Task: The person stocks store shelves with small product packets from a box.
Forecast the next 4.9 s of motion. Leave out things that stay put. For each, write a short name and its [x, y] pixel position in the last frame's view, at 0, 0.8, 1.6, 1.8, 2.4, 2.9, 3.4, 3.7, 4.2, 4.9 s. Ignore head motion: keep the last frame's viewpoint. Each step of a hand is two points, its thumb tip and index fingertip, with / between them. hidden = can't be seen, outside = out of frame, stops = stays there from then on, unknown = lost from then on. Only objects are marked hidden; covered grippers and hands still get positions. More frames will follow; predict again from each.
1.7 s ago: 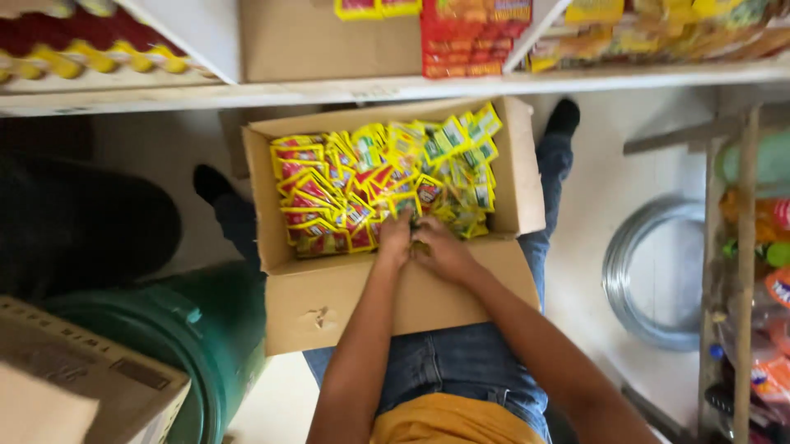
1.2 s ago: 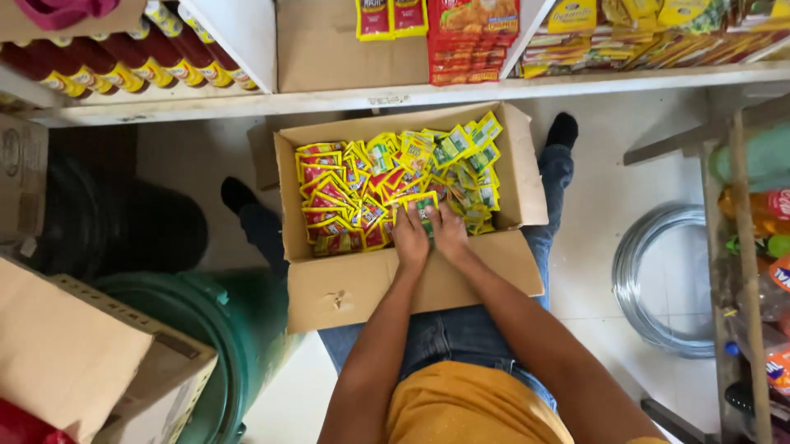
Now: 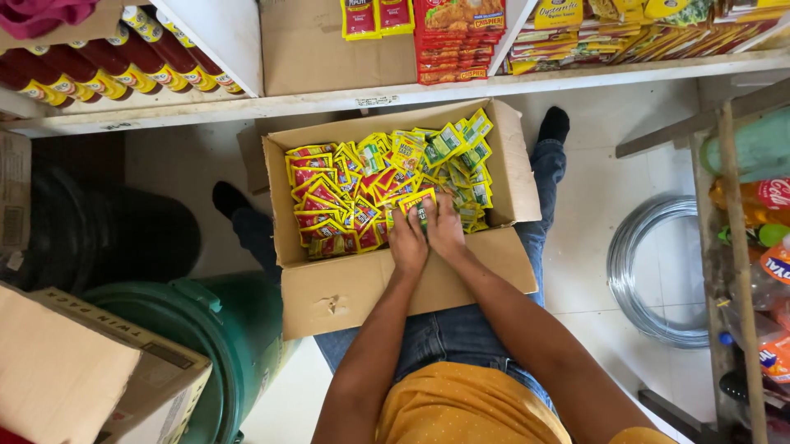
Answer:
green Datu Puti sachet: [418, 212] [415, 217] [404, 89] outside outside outside outside outside outside outside
left hand: [414, 209]/[407, 211] [395, 212]/[386, 198] [364, 99]/[374, 75] outside outside outside outside outside outside [392, 218]/[390, 214]
right hand: [426, 201]/[434, 195] [429, 206]/[431, 193] [444, 71]/[436, 51] outside outside outside outside outside outside [436, 241]/[434, 238]

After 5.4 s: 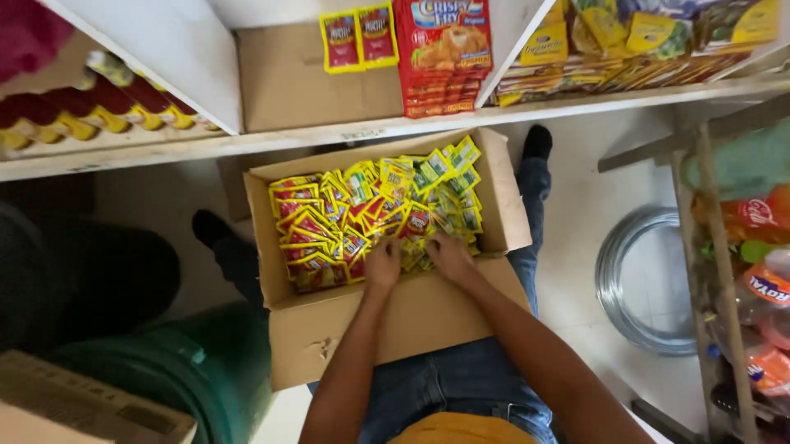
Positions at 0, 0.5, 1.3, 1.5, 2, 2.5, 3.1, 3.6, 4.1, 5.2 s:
green Datu Puti sachet: hidden hidden [419, 205] [417, 202] [409, 214] [404, 222] [357, 114] outside outside outside
left hand: [397, 243]/[395, 240] [426, 168]/[423, 154] [406, 188]/[407, 194] [407, 188]/[405, 193] [390, 199]/[392, 201] [379, 229]/[369, 215] [293, 147]/[300, 120] outside outside outside
right hand: [428, 246]/[429, 242] [446, 153]/[448, 151] [429, 187]/[430, 191] [423, 185]/[426, 192] [422, 195]/[422, 201] [419, 215]/[423, 201] [399, 87]/[384, 55] outside outside outside

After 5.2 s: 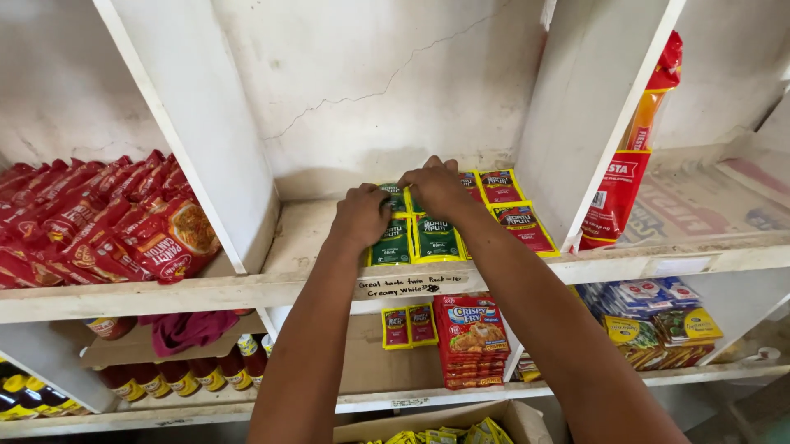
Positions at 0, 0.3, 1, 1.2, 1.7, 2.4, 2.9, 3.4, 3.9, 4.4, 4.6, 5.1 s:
green Datu Puti sachet: hidden hidden hidden hidden hidden [484, 417] outside outside outside outside outside [461, 443]
left hand: [389, 205]/[387, 193] [389, 202]/[387, 196] [386, 273]/[378, 256] outside/[431, 425] outside [459, 406]/[468, 416] outside [451, 430]/[449, 439] [461, 428]/[455, 434] [459, 438]/outside outside [447, 443]/[442, 439]
right hand: [413, 192]/[401, 189] [413, 191]/[398, 191] [478, 253]/[473, 247] outside outside [494, 442]/[491, 434] outside/[487, 433] [470, 440]/outside [473, 420]/[476, 424] [479, 432]/[480, 435] [478, 442]/[479, 442] [476, 430]/[476, 429]

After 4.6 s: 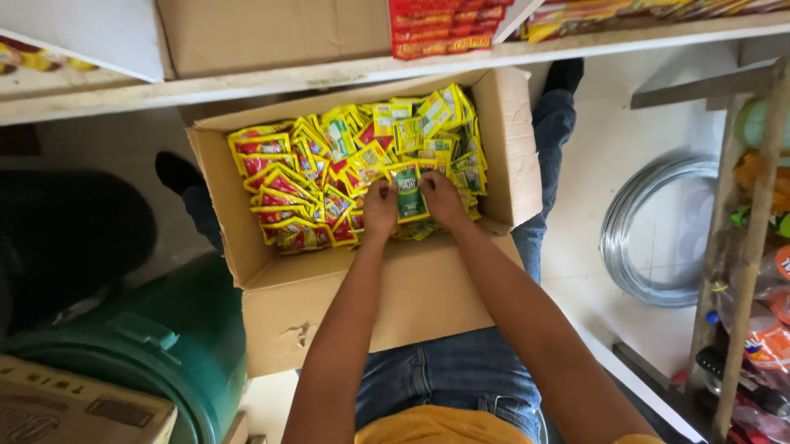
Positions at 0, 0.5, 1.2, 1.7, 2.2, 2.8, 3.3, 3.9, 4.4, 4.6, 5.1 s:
green Datu Puti sachet: [409, 192] [390, 200] [300, 167] hidden hidden outside outside outside stops
green Datu Puti sachet: hidden hidden hidden hidden hidden hidden hidden [411, 200] [411, 200] [411, 200] [416, 176]
left hand: [395, 184]/[390, 187] [369, 205]/[363, 201] [220, 212]/[206, 171] unknown
right hand: [420, 179]/[421, 178] [411, 188]/[412, 185] [375, 110]/[364, 98] unknown

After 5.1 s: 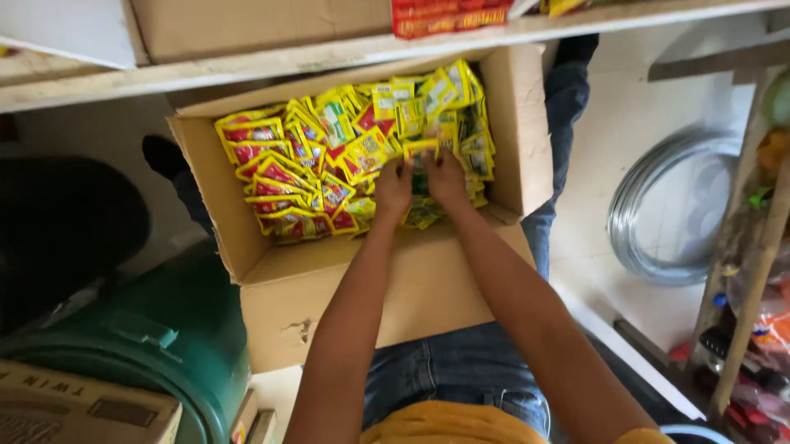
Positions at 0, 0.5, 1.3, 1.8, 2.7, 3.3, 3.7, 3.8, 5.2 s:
green Datu Puti sachet: [421, 169] [411, 165] [409, 198] [384, 265] hidden hidden hidden hidden hidden
left hand: [410, 159]/[401, 163] [398, 158]/[398, 165] [387, 213]/[380, 199] [348, 323]/[351, 311] unknown
right hand: [424, 153]/[437, 155] [413, 150]/[420, 146] [429, 201]/[432, 183] [426, 258]/[425, 237] unknown

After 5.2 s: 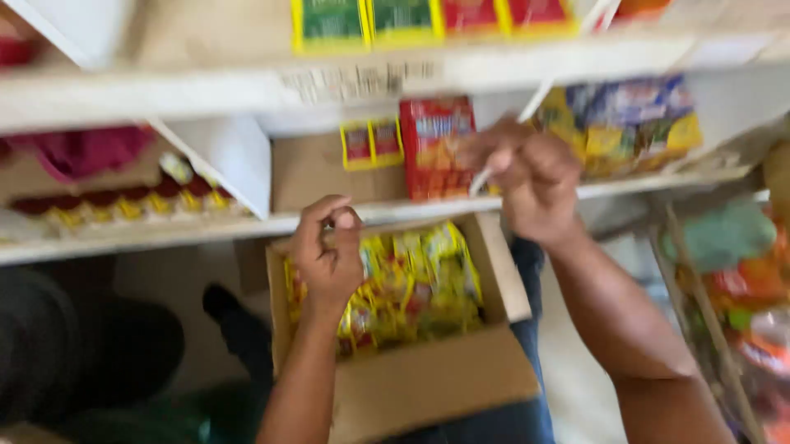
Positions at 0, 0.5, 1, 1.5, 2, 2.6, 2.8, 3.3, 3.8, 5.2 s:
green Datu Puti sachet: hidden hidden hidden [410, 303] [417, 302] [415, 308] [409, 316] [405, 308] [383, 274] outside
left hand: [351, 213]/[349, 200] [422, 296]/[420, 294] [447, 294]/[447, 295] [412, 295]/[404, 295] [406, 283]/[405, 287] [400, 299]/[401, 301] [394, 315]/[391, 310] [387, 328]/[387, 319] [359, 310]/[359, 294] outside
right hand: [487, 150]/[471, 148] [452, 314]/[451, 314] [462, 292]/[464, 292] [419, 301]/[421, 297] [423, 285]/[421, 289] [425, 291]/[424, 294] [428, 301]/[426, 296] [427, 306]/[424, 299] [416, 263]/[411, 252] [343, 1]/outside

